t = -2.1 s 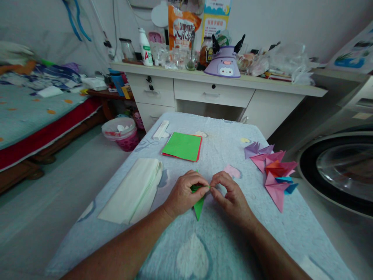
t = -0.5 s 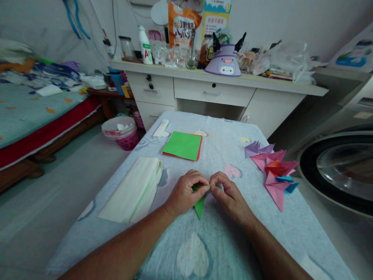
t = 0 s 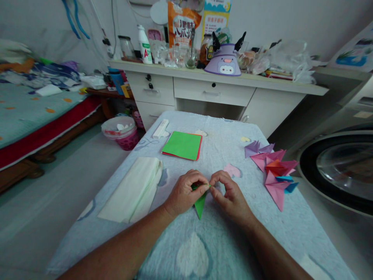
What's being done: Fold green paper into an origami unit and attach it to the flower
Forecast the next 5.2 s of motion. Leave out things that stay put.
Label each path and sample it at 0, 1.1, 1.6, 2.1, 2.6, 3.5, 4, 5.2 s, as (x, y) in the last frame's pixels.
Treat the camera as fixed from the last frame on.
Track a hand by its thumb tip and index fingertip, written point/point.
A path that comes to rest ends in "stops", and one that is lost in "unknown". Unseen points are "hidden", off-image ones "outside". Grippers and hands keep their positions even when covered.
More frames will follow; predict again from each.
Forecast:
folded green origami unit: (199, 199) (200, 200) (200, 199) (200, 199) (199, 200) (198, 200) (200, 197) (207, 189)
left hand: (208, 186)/(208, 189) (207, 185)/(207, 189) (207, 185)/(208, 190) (206, 187)/(208, 189) (204, 187)/(206, 189) (207, 186)/(207, 190) (205, 180)/(206, 180) (204, 182)/(203, 181)
right hand: (210, 187)/(211, 188) (211, 186)/(210, 189) (211, 188)/(210, 188) (212, 188)/(211, 190) (211, 188)/(211, 190) (210, 191)/(208, 190) (208, 187)/(206, 187) (216, 184)/(214, 175)

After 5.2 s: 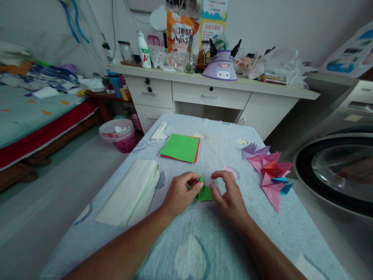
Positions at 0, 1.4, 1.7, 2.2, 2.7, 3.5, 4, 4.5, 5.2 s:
folded green origami unit: (204, 191) (260, 168) (258, 171) (257, 171) (255, 169) stops
left hand: (201, 184)/(201, 183) (201, 189)/(206, 180) (202, 191)/(207, 182) (201, 190)/(206, 182) (201, 192)/(206, 184) (184, 173)/(185, 171) (184, 173)/(186, 170) (185, 173)/(186, 170) (187, 173)/(186, 167)
right hand: (213, 186)/(211, 177) (270, 170)/(267, 172) (270, 169)/(268, 168) (264, 168)/(265, 161) (268, 166)/(267, 165) (192, 164)/(191, 151) (190, 161)/(189, 155) (195, 156)/(191, 158) (196, 157)/(192, 156)

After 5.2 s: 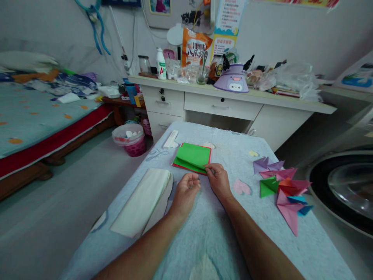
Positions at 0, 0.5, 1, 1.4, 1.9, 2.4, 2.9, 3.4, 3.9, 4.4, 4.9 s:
green paper sheet: (194, 156) (194, 156) (194, 158) (204, 172) (227, 197) (226, 208) (222, 203) (219, 202) (220, 202) (222, 204) (223, 205)
left hand: (200, 185)/(198, 178) (201, 185)/(197, 176) (199, 182)/(191, 171) (197, 184)/(186, 164) (209, 201)/(212, 203) (213, 219)/(219, 220) (211, 207)/(204, 211) (206, 204)/(205, 205) (208, 203)/(208, 203) (210, 200)/(213, 189) (215, 200)/(216, 204)
right hand: (207, 168)/(203, 167) (205, 170)/(205, 172) (205, 171)/(204, 175) (222, 179)/(219, 180) (240, 206)/(239, 203) (238, 213)/(235, 213) (231, 205)/(230, 206) (228, 203)/(228, 200) (229, 203)/(229, 199) (232, 200)/(230, 192) (230, 202)/(233, 210)

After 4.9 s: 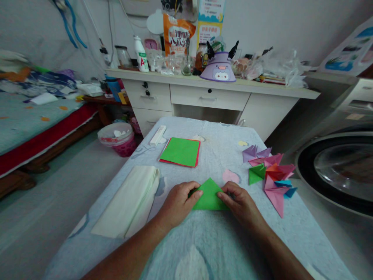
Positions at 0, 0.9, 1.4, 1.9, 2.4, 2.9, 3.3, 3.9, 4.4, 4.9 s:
green paper sheet: (209, 196) (209, 197) (208, 197) (208, 197) (208, 197) (208, 199) (206, 197) (205, 196) (203, 195) (201, 195)
left hand: (202, 192)/(204, 195) (200, 190)/(200, 200) (201, 190)/(199, 201) (200, 190)/(199, 202) (200, 190)/(198, 201) (200, 190)/(195, 203) (198, 188)/(196, 197) (196, 187)/(195, 190) (195, 187)/(195, 190) (193, 188)/(192, 187)
right hand: (218, 192)/(221, 200) (218, 192)/(220, 201) (218, 192)/(220, 202) (218, 193)/(220, 202) (218, 193)/(220, 202) (217, 193)/(220, 201) (216, 191)/(219, 198) (214, 188)/(219, 194) (207, 200)/(204, 202) (204, 205)/(202, 205)

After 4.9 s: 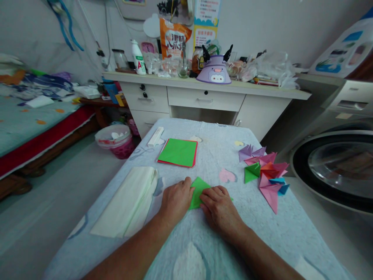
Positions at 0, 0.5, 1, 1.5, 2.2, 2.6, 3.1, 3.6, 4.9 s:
left hand: (191, 188)/(189, 187) (189, 189)/(190, 189) (189, 188)/(190, 188) (189, 188)/(190, 189) (184, 205)/(190, 193) (173, 209)/(190, 195) (168, 211)/(188, 197) (163, 212)/(186, 199) (185, 162)/(185, 158)
right hand: (201, 204)/(199, 204) (201, 205)/(198, 201) (201, 204)/(198, 200) (200, 202)/(198, 200) (189, 202)/(197, 195) (192, 202)/(199, 193) (218, 199)/(220, 187) (234, 199)/(232, 185) (207, 185)/(203, 182)

